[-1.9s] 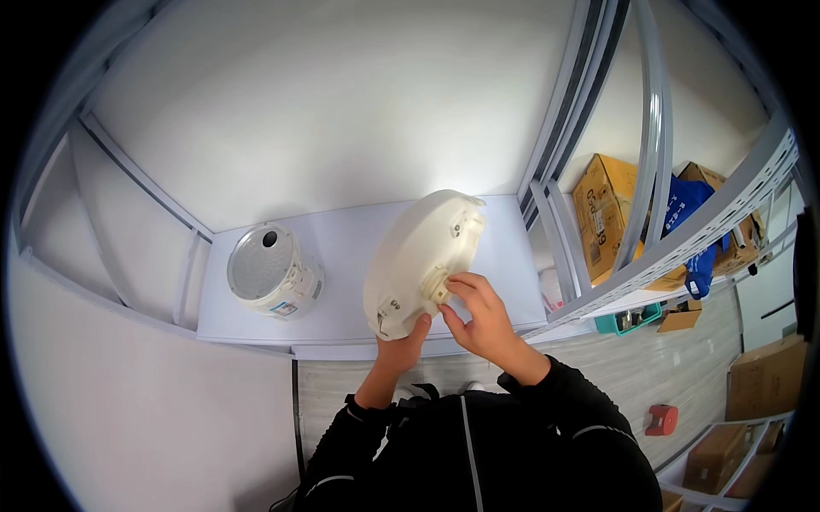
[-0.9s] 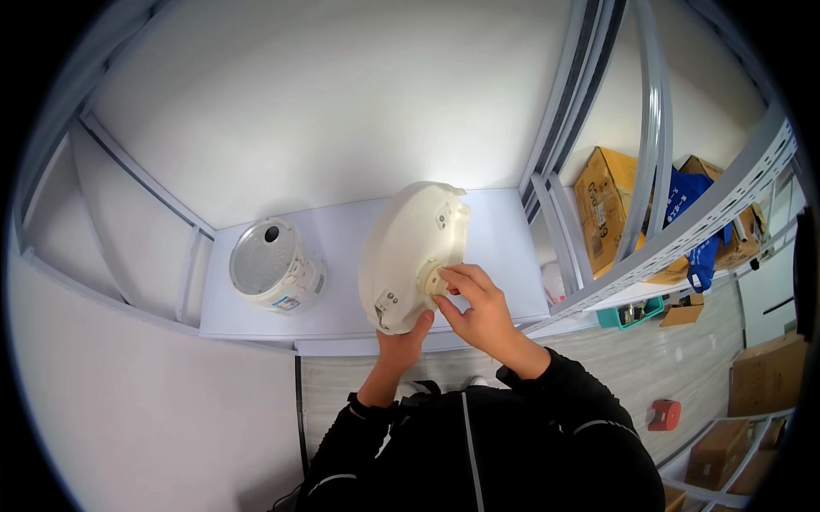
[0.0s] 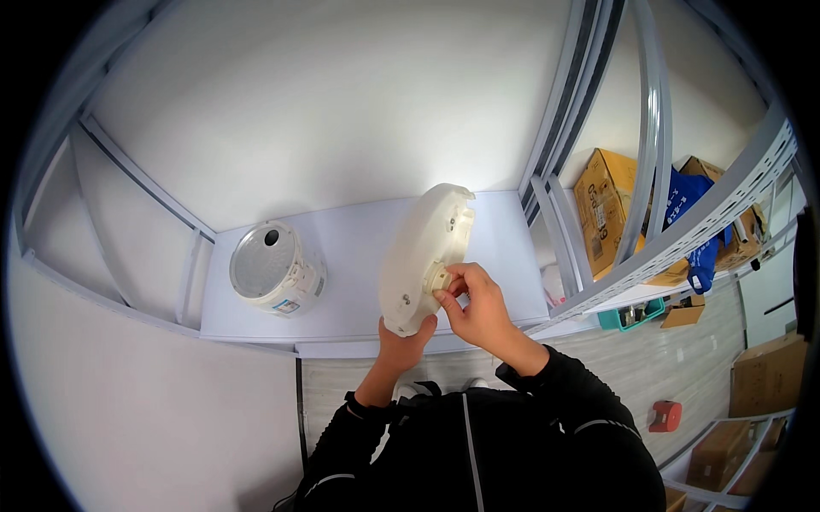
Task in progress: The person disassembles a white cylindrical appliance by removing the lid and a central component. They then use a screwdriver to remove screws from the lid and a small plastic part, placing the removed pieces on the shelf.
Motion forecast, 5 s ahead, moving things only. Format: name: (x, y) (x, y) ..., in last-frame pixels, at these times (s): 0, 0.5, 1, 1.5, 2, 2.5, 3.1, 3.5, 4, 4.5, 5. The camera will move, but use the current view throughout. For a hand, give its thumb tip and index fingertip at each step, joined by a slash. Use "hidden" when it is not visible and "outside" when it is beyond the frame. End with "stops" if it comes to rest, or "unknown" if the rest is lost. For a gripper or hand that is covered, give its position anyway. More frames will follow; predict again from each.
white round cooker lid with handle: (424, 259) (407, 259) (443, 289) (473, 282) (425, 295) (318, 360) (268, 393) (264, 320) (272, 268) (273, 255) (278, 257)
left hand: (432, 316)/(422, 292) (404, 310)/(398, 285) (388, 314)/(413, 291) (407, 307)/(414, 287) (413, 346)/(394, 329) (307, 397)/(289, 381) (233, 390)/(230, 363) (228, 328)/(227, 304) (247, 274)/(239, 253) (260, 264)/(256, 235) (263, 265)/(261, 237)
right hand: (437, 294)/(448, 271) (458, 278)/(463, 266) (460, 324)/(451, 282) (488, 299)/(485, 278) (451, 306)/(447, 283) (343, 394)/(337, 364) (296, 403)/(267, 372) (281, 324)/(283, 299) (287, 271)/(294, 254) (276, 261)/(283, 240) (286, 261)/(295, 243)

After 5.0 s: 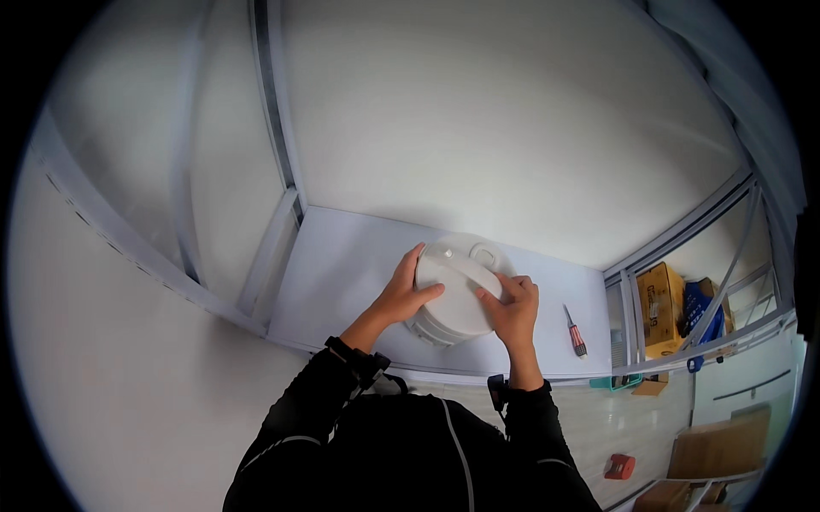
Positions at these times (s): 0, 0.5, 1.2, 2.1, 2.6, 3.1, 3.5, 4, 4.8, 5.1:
white round cooker lid with handle: (461, 283) (464, 282) (460, 281) (459, 281) (457, 282) (456, 284) (456, 283) (468, 301) stops
left hand: (441, 286)/(421, 247) (429, 256)/(428, 243) (424, 262)/(423, 242) (417, 252)/(424, 239) (416, 252)/(420, 240) (413, 253)/(418, 243) (414, 254)/(417, 243) (418, 275)/(413, 255) (425, 294)/(424, 265) (430, 281)/(427, 263)
right hand: (479, 293)/(494, 278) (479, 293)/(496, 277) (470, 293)/(487, 274) (469, 294)/(482, 272) (467, 294)/(479, 272) (467, 293)/(479, 272) (468, 294)/(480, 271) (497, 309)/(537, 294) (507, 302)/(511, 302) (503, 307)/(512, 302)

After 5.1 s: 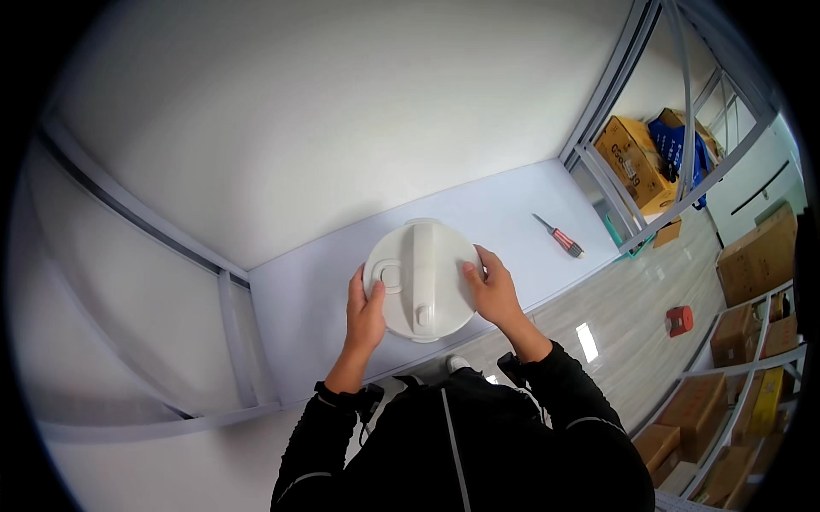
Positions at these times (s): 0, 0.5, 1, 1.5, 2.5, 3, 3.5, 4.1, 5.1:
white round cooker lid with handle: (422, 278) (423, 278) (425, 278) (424, 278) (420, 286) (408, 296) (405, 294) (407, 293) (402, 285)
white cylindrical rice cooker body: (423, 298) (423, 298) (423, 307) (425, 309) (427, 318) (420, 322) (422, 315) (422, 312) (409, 305)
left hand: (378, 281)/(369, 263) (379, 283)/(369, 264) (372, 287)/(366, 267) (371, 279)/(367, 261) (370, 284)/(356, 274) (392, 318)/(357, 290) (436, 339)/(364, 291) (436, 340)/(362, 292) (429, 338)/(373, 294)
right hand: (463, 263)/(473, 249) (462, 264)/(473, 249) (471, 260)/(482, 241) (463, 282)/(478, 250) (456, 304)/(475, 251) (406, 317)/(405, 284) (410, 310)/(415, 291) (408, 306)/(414, 291) (408, 254)/(418, 254)

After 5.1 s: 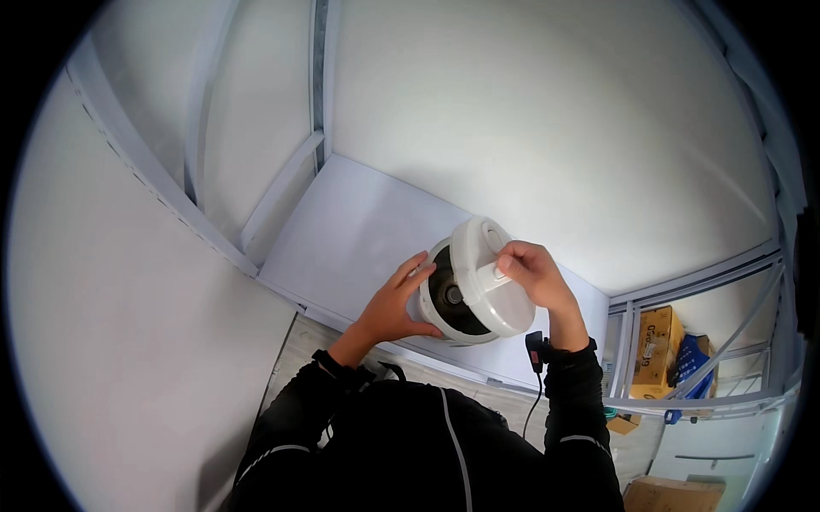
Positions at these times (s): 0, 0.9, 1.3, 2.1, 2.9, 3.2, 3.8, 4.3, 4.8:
white round cooker lid with handle: (493, 275) (568, 254) stops
white cylindrical rice cooker body: (452, 296) (464, 284) stops
screwdriver with flag-pattern handle: (570, 346) (570, 346) (570, 346) (570, 346) (570, 346) (569, 342) (558, 355) (509, 320) (535, 298)
left hand: (439, 334)/(432, 263) (419, 295)/(427, 253) (419, 295)/(427, 253) (418, 294)/(427, 254) (427, 271)/(438, 250) (435, 273)/(445, 259) (448, 280)/(455, 270) (455, 290)/(439, 292) (444, 284)/(434, 275)
right hand: (496, 260)/(498, 267) (596, 228)/(567, 218) (594, 227)/(560, 216) (604, 236)/(568, 222) (561, 334)/(577, 328) (552, 349)/(561, 344) (545, 378)/(539, 352) (488, 344)/(491, 308) (502, 323)/(536, 289)

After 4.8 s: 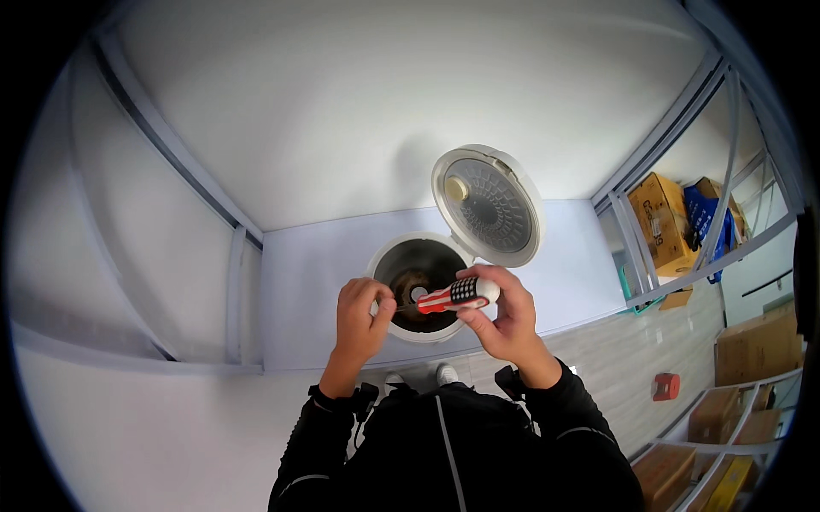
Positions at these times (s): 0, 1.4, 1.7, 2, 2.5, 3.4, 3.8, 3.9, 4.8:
white round cooker lid with handle: (487, 206) (487, 206) (487, 206) (487, 206) (487, 206) (487, 206) (488, 208) (487, 207) (422, 279)
white cylindrical rice cooker body: (422, 287) (422, 287) (422, 287) (422, 287) (422, 287) (422, 287) (422, 287) (422, 287) (414, 306)
screwdriver with flag-pattern handle: (438, 301) (434, 286) (487, 312) (565, 302) (529, 275) (533, 273) (532, 275) stops
left hand: (397, 301)/(385, 297) (418, 326)/(396, 268) (428, 320)/(423, 284) (467, 313)/(464, 306) (507, 325)/(505, 328) (495, 330)/(492, 333) (462, 320)/(457, 323) (443, 317)/(438, 321) (392, 321)/(352, 266)
right hand: (455, 316)/(468, 268) (430, 298)/(437, 267) (487, 327)/(510, 297) (573, 295)/(588, 277) (528, 286)/(542, 282) (515, 288)/(520, 264) (509, 256)/(530, 214) (501, 243)/(522, 204) (437, 333)/(428, 302)

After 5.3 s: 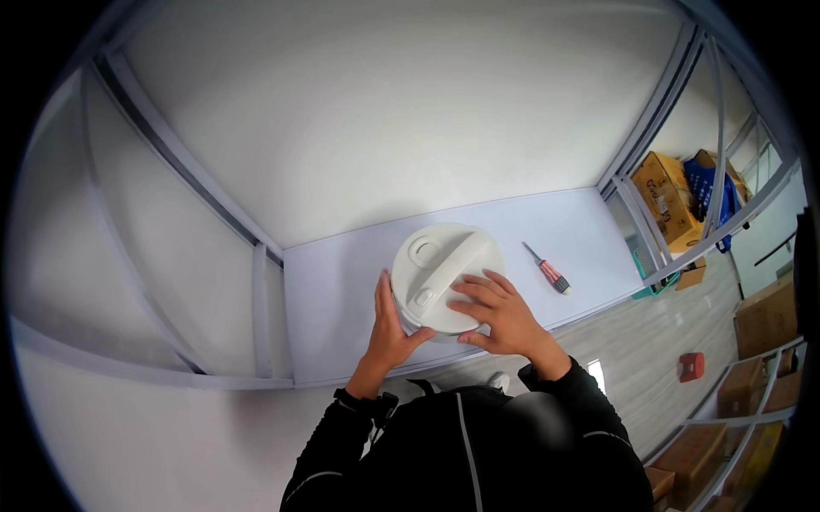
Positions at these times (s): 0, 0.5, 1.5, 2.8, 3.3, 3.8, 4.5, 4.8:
left hand: (435, 329)/(384, 274) (421, 294)/(389, 259) (435, 303)/(406, 267) (438, 301)/(422, 286) (440, 301)/(421, 288) (414, 294)/(420, 288) (424, 298)/(421, 288) (437, 305)/(421, 288)
right hand: (463, 340)/(454, 304) (474, 293)/(498, 254) (480, 290)/(508, 254) (479, 266)/(486, 235) (469, 280)/(469, 245) (467, 279)/(464, 249) stops

